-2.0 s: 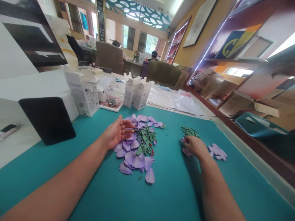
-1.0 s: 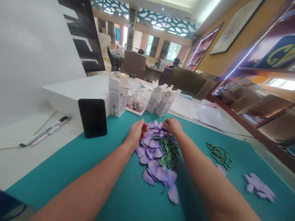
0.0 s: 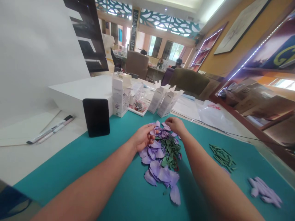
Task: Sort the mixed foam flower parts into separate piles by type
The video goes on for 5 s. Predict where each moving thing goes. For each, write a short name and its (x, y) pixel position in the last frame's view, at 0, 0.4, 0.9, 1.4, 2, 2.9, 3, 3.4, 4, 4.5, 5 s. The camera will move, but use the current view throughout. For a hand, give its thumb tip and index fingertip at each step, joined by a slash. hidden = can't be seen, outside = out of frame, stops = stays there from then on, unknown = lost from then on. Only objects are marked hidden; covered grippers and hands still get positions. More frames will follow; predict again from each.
bunch of small lilac petals: (152, 133) (151, 132) (151, 134) (151, 134) (150, 133) (148, 133) (148, 132) (144, 128) (148, 127) (174, 157) (208, 164)
left hand: (154, 126)/(156, 127) (155, 129)/(155, 128) (154, 129)/(155, 129) (153, 125)/(156, 129) (154, 131)/(155, 129) (150, 124)/(154, 127) (150, 124)/(153, 127) (146, 121)/(148, 124) (148, 119)/(149, 120) (174, 145)/(178, 148) (187, 157)/(184, 143)
right hand: (166, 123)/(164, 124) (169, 128)/(169, 128) (168, 129)/(167, 128) (170, 127)/(169, 128) (165, 124)/(165, 121) (161, 121)/(158, 121) (161, 121)/(159, 119) (157, 124)/(156, 122) (155, 131)/(157, 130) (173, 141)/(167, 142) (195, 150)/(190, 151)

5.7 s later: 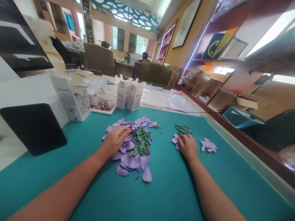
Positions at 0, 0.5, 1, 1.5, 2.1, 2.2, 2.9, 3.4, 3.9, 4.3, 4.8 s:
small lilac petal: hidden hidden hidden hidden (152, 141) (151, 142) (160, 138) (156, 140) (162, 138) (185, 135) (180, 139)
left hand: (129, 130)/(131, 131) (124, 126)/(126, 129) (107, 123)/(110, 122) (114, 127)/(115, 127) (150, 136)/(150, 137) (148, 134)/(148, 136) (127, 127)/(125, 129) (142, 130)/(141, 132) (146, 132)/(144, 134) (128, 120)/(127, 123) (126, 122)/(125, 124)
right hand: (178, 138)/(178, 138) (184, 137)/(181, 136) (188, 136)/(185, 136) (189, 136)/(186, 136) (157, 133)/(150, 137) (151, 134)/(148, 138) (157, 135)/(157, 135) (157, 134)/(153, 136) (161, 135)/(160, 135) (185, 132)/(185, 133) (180, 136)/(180, 138)

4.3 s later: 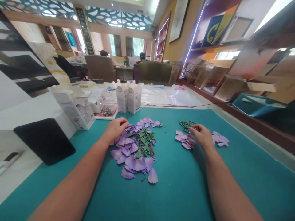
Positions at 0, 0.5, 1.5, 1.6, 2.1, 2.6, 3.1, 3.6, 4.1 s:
small lilac petal: (190, 131) (186, 136) hidden hidden hidden hidden hidden hidden hidden
left hand: (128, 123)/(128, 126) (127, 125)/(126, 127) (117, 129)/(120, 129) (119, 130)/(122, 130) (123, 132)/(124, 133) (123, 130)/(123, 133) (123, 130)/(123, 132) (123, 130)/(123, 131) (127, 127)/(127, 128)
right hand: (190, 128)/(190, 129) (185, 133)/(185, 135) (162, 139)/(160, 139) (164, 138)/(162, 137) (162, 132)/(162, 126) (171, 126)/(171, 124) (160, 124)/(162, 120) (148, 130)/(149, 126) (150, 129)/(146, 128)

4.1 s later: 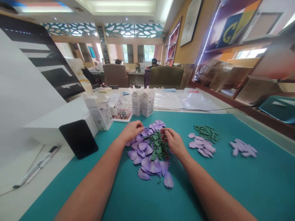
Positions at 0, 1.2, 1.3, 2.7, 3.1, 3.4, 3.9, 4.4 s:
bunch of medium purple petals: hidden (179, 131) (180, 131) (186, 134) (187, 134) (186, 135) (190, 136) (189, 135)
left hand: (143, 129)/(143, 130) (156, 125)/(155, 125) (156, 125)/(155, 125) (162, 133)/(164, 134) (160, 130)/(161, 130) (161, 127)/(163, 127) (170, 130)/(170, 131) (167, 136)/(167, 136)
right hand: (165, 131)/(160, 130) (174, 130)/(173, 128) (174, 129)/(173, 128) (177, 126)/(173, 128) (176, 127)/(173, 129) (176, 127)/(172, 129) (176, 127)/(174, 128) (177, 127)/(175, 128)

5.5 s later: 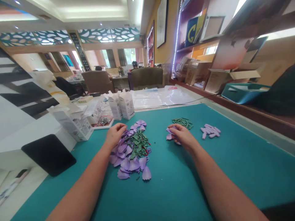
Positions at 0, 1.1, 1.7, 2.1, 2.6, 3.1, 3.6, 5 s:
bunch of medium purple petals: (170, 131) (194, 156) stops
left hand: (127, 127)/(127, 128) (120, 132)/(122, 133) (122, 132)/(124, 133) (122, 137)/(122, 139) (117, 159)/(120, 158) (119, 155)/(120, 156) (125, 153)/(127, 151) (128, 158)/(130, 161)
right hand: (168, 130)/(168, 129) (179, 140)/(178, 137) (135, 155)/(131, 158) (135, 159)/(131, 160) (137, 150)/(134, 152) (135, 149)/(133, 151) (132, 142)/(131, 144) (135, 142)/(135, 142)

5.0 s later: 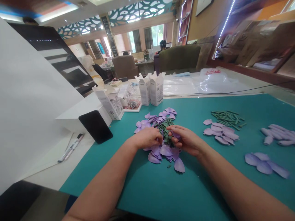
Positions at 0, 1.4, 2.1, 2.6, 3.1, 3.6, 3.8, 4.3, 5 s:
left hand: (159, 143)/(160, 146) (157, 138)/(158, 141) (157, 132)/(158, 134) (146, 118)/(148, 120) (154, 131)/(157, 127) (151, 133)/(153, 130) (153, 133)/(152, 133) (154, 131)/(152, 130) (169, 129)/(167, 132)
right hand: (169, 129)/(168, 129) (168, 130)/(167, 130) (167, 128)/(166, 131) (169, 128)/(168, 129) (171, 127)/(171, 128) (171, 128)/(170, 128) (171, 128)/(171, 129) (170, 128)/(170, 129) (172, 122)/(165, 132)

